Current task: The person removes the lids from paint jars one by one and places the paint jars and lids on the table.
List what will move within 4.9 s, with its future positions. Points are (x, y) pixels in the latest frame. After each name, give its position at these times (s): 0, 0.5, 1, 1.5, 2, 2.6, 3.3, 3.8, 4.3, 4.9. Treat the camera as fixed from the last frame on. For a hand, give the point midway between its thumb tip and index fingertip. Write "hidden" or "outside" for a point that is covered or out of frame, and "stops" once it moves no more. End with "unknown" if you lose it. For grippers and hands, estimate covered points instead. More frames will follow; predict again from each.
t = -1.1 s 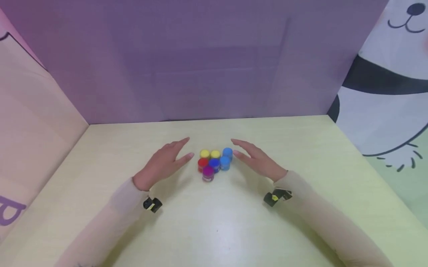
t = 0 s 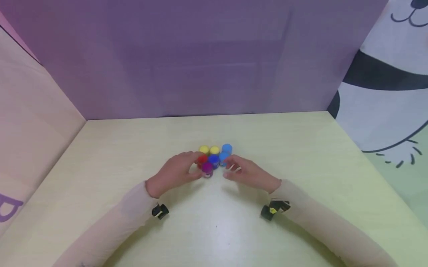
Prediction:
purple paint jar: (207, 172) (208, 172) (212, 174) (217, 182) stops
purple jar lid: (207, 168) (208, 168) (212, 171) (216, 178) stops
left hand: (206, 166) (209, 172) (214, 176) (219, 182) stops
right hand: (224, 169) (224, 172) (224, 173) (222, 179) (221, 184) (215, 183) stops

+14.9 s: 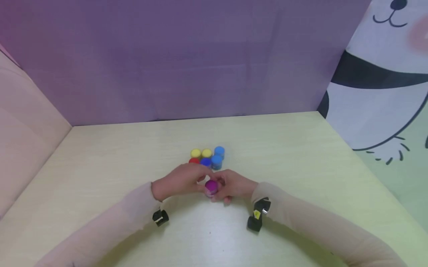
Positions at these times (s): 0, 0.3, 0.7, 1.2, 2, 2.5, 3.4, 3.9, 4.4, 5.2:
purple paint jar: (212, 190) (212, 188) (212, 189) (212, 190) (212, 190) (211, 190) (218, 184) (228, 174) (237, 167) (243, 159)
purple jar lid: (212, 185) (212, 185) (212, 185) (212, 186) (212, 186) (211, 187) (196, 177) (182, 168) (172, 159) (168, 158)
left hand: (214, 186) (213, 189) (214, 189) (214, 187) (214, 188) (213, 188) (198, 178) (185, 171) (174, 162) (170, 160)
right hand: (209, 192) (211, 193) (212, 194) (211, 194) (209, 191) (209, 192) (217, 185) (226, 175) (236, 169) (242, 160)

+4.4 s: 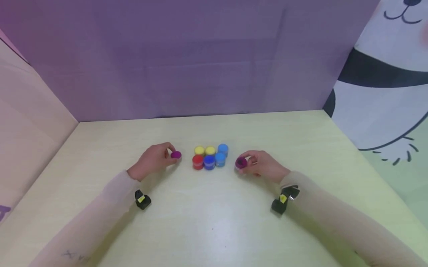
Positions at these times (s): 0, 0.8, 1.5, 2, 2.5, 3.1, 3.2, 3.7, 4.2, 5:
purple paint jar: (241, 164) (247, 156) stops
red paint jar: (198, 162) (198, 162) (198, 162) (198, 162) (198, 160) (196, 163) (195, 163) (195, 167) (199, 172) (212, 188)
left hand: (178, 157) (173, 156) (185, 156) (197, 161) (200, 162) (198, 164) (198, 165) (199, 167) (204, 170) (216, 187)
right hand: (239, 166) (246, 158) (248, 154) (248, 153) (248, 153) (251, 153) (251, 152) (247, 153) (230, 168) (215, 190)

